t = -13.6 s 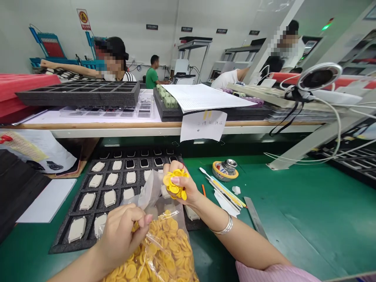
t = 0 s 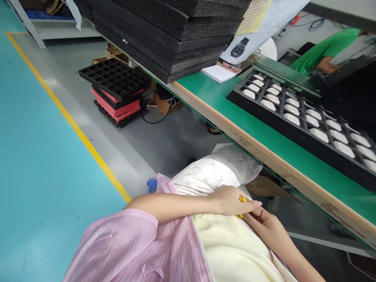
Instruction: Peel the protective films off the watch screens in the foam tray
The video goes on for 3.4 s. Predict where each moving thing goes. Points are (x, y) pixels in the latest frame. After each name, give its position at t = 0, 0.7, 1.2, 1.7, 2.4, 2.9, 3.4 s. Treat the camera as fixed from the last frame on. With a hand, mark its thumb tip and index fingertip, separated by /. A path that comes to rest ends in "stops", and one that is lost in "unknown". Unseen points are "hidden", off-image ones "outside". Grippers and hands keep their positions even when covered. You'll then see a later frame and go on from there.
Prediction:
handful of yellow finger cots: (242, 205) (220, 182) (221, 181) (222, 181) (219, 180) (221, 180) (231, 184)
left hand: (260, 207)/(247, 213) (234, 164)/(238, 172) (232, 163)/(236, 171) (233, 163)/(233, 171) (231, 160)/(226, 169) (235, 162)/(224, 172) (241, 169)/(241, 180)
right hand: (237, 208)/(234, 210) (249, 201)/(236, 200) (240, 203)/(229, 201) (242, 197)/(234, 198) (227, 195)/(223, 198) (233, 193)/(230, 190) (240, 183)/(242, 177)

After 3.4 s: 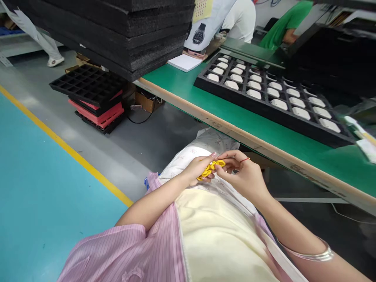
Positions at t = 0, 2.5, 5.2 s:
handful of yellow finger cots: (210, 168) (360, 21) hidden
left hand: (217, 153)/(218, 163) outside/(356, 23) unknown
right hand: (216, 166)/(218, 160) outside (345, 33)/outside

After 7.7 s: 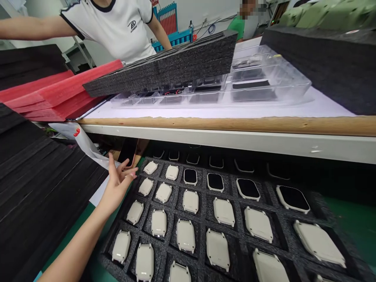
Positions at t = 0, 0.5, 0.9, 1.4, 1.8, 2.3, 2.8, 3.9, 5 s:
handful of yellow finger cots: hidden hidden hidden (115, 156) (111, 156) (106, 155) (102, 154) (102, 154) hidden
white sheet printed with watch pictures: (87, 145) (98, 142) (76, 148) (67, 153) (68, 154) (69, 155) (72, 153) (82, 154) (91, 146)
black foam tray of watches: (214, 223) (214, 223) (214, 223) (214, 223) (214, 223) (214, 223) (214, 223) (214, 223) (188, 241)
left hand: (134, 170)/(108, 152) (146, 158)/(121, 145) (127, 170)/(105, 158) (116, 180)/(100, 166) (116, 183)/(99, 168) (113, 183)/(96, 167) (112, 182)/(96, 167) (117, 185)/(112, 166) (133, 196)/(134, 179)

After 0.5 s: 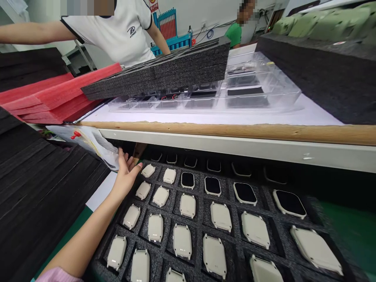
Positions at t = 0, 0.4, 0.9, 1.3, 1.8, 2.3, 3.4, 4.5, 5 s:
handful of yellow finger cots: hidden hidden (112, 159) (108, 158) (104, 158) (99, 157) (99, 157) hidden hidden
white sheet printed with watch pictures: (94, 145) (72, 151) (63, 156) (64, 157) (65, 158) (68, 156) (79, 156) (89, 148) (89, 148)
black foam tray of watches: (211, 219) (211, 219) (211, 219) (211, 219) (211, 219) (211, 219) (211, 219) (185, 246) outside
left hand: (143, 161)/(119, 147) (124, 173)/(102, 161) (113, 183)/(97, 168) (113, 186)/(96, 170) (110, 186)/(93, 169) (108, 186)/(93, 169) (114, 188)/(109, 169) (129, 200)/(131, 182) (160, 215)/(165, 202)

